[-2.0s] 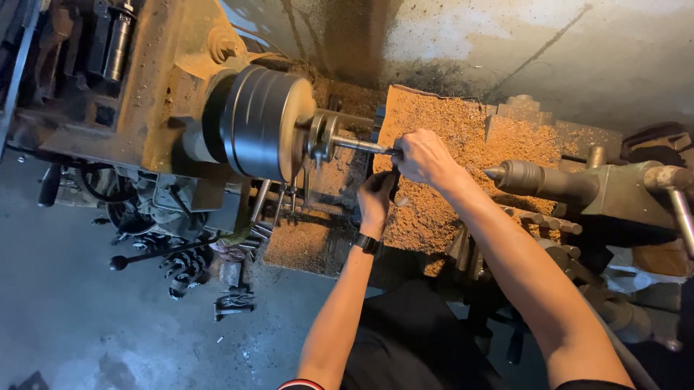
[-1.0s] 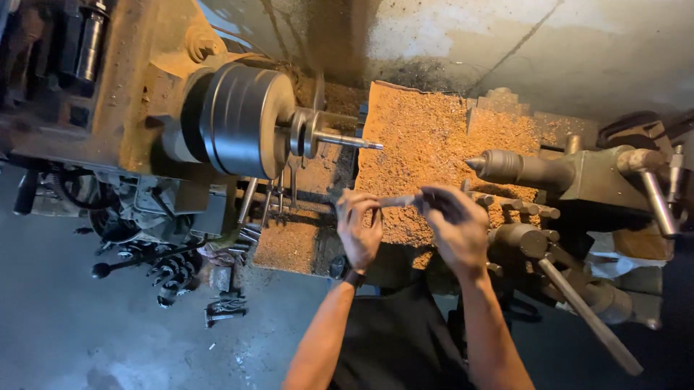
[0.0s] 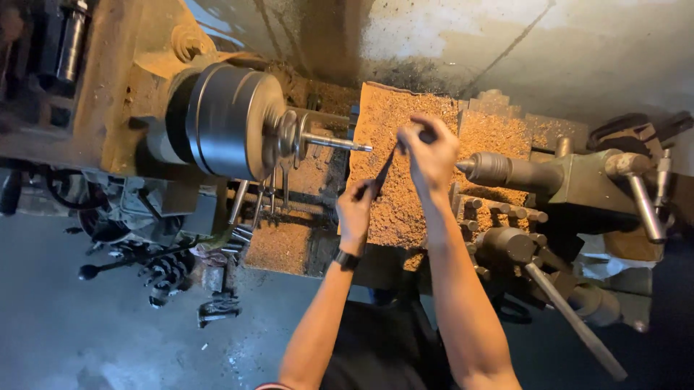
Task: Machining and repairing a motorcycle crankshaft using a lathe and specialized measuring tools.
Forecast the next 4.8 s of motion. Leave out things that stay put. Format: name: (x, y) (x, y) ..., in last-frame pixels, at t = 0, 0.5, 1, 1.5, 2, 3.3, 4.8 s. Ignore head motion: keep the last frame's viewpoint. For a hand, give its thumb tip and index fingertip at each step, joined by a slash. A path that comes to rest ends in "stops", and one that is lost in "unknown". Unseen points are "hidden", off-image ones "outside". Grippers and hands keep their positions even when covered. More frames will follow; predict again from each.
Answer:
strip of emery cloth: (384, 170) (367, 157) (367, 159) (369, 159) (369, 159) (372, 160) (240, 209)
left hand: (373, 185)/(375, 180) (364, 161)/(369, 157) (362, 165)/(366, 161) (367, 164)/(370, 158) (367, 165)/(368, 159) (374, 163)/(375, 157) (256, 223)/(256, 213)
right hand: (402, 130)/(407, 119) (371, 154)/(367, 139) (371, 158)/(366, 146) (371, 155)/(368, 149) (372, 155)/(373, 151) (377, 154)/(379, 154) (260, 246)/(243, 206)

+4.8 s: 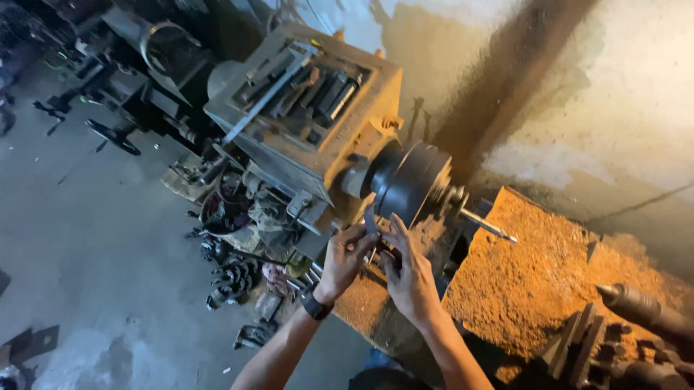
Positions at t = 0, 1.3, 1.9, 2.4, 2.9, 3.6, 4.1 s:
micrometer: outside outside (620, 250) (546, 216) (503, 178) (496, 175) (496, 173)
left hand: (367, 239)/(368, 231) (499, 316)/(503, 307) (491, 288)/(492, 284) (537, 270)/(536, 254) (490, 239)/(495, 238) (477, 238)/(480, 239) (475, 242)/(477, 243)
right hand: (383, 254)/(396, 213) (692, 322)/outside unknown

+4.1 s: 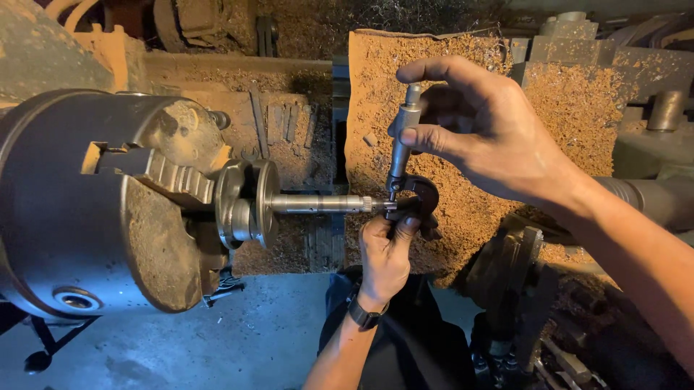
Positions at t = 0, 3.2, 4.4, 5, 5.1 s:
strip of emery cloth: hidden (19, 350) (358, 389) (380, 313) (379, 316)
small black lathe switch lever: hidden hidden (95, 306) (95, 306) (98, 274)
left hand: (415, 219)/(420, 209) (41, 349)/outside outside (118, 300)/(72, 308) (116, 280)/(84, 278)
right hand: (410, 136)/(402, 78) (459, 361)/(449, 348) (396, 352)/(381, 338) (398, 311)/(390, 315) (403, 309)/(395, 313)

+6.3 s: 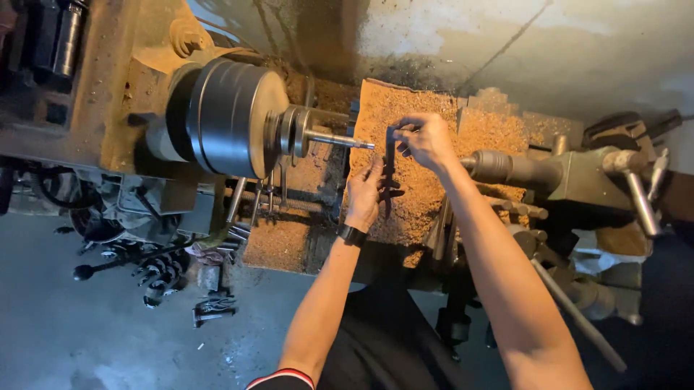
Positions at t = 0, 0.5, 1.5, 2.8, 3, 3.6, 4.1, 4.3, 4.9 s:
strip of emery cloth: (389, 149) (375, 153) (372, 155) (377, 154) (377, 154) (378, 155) (384, 150) stops
left hand: (378, 161)/(386, 161) (371, 163)/(373, 160) (371, 160)/(373, 154) (377, 165)/(377, 160) (377, 166)/(376, 159) (377, 168)/(377, 161) (381, 162)/(382, 157) stops
right hand: (394, 134)/(391, 129) (383, 135)/(380, 137) (378, 145)/(375, 143) (387, 142)/(389, 143) (394, 141)/(392, 144) (391, 145)/(392, 146) (389, 141)/(388, 136) (390, 137)/(390, 134) (388, 144)/(386, 136)

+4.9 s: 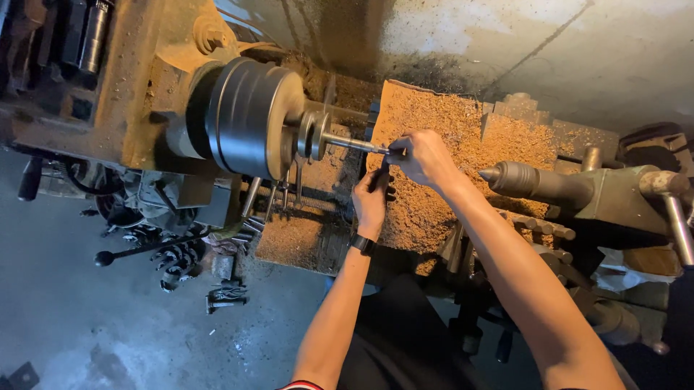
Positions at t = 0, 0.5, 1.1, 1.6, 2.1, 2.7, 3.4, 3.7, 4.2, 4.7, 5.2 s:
strip of emery cloth: (386, 163) (387, 161) (394, 168) (403, 166) (403, 162) (395, 154) (388, 159) stops
right hand: (392, 159)/(390, 151) (401, 153)/(402, 158) (405, 159)/(405, 157) (422, 144)/(420, 145) (416, 141)/(414, 141) (400, 130)/(402, 142) (392, 157)/(390, 148) (392, 153)/(391, 145) (393, 152)/(397, 153) (395, 154)/(400, 153) (405, 152)/(405, 156)

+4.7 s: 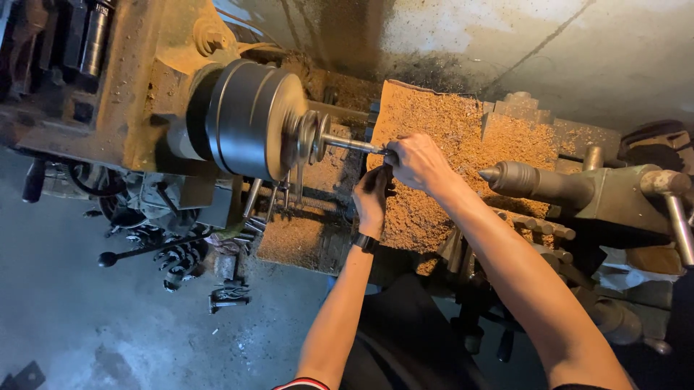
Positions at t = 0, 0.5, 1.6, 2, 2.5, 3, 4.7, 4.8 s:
strip of emery cloth: (388, 160) (388, 161) (386, 167) (389, 168) (419, 180) (357, 279) hidden hidden
left hand: (383, 172)/(385, 165) (382, 174)/(384, 167) (381, 173)/(387, 167) (389, 174)/(391, 167) (233, 206)/(209, 203) (198, 209)/(189, 197) unknown
right hand: (392, 157)/(397, 156) (403, 155)/(403, 159) (401, 159)/(402, 160) (397, 162)/(399, 160) (448, 184)/(445, 171) (353, 288)/(353, 249) unknown

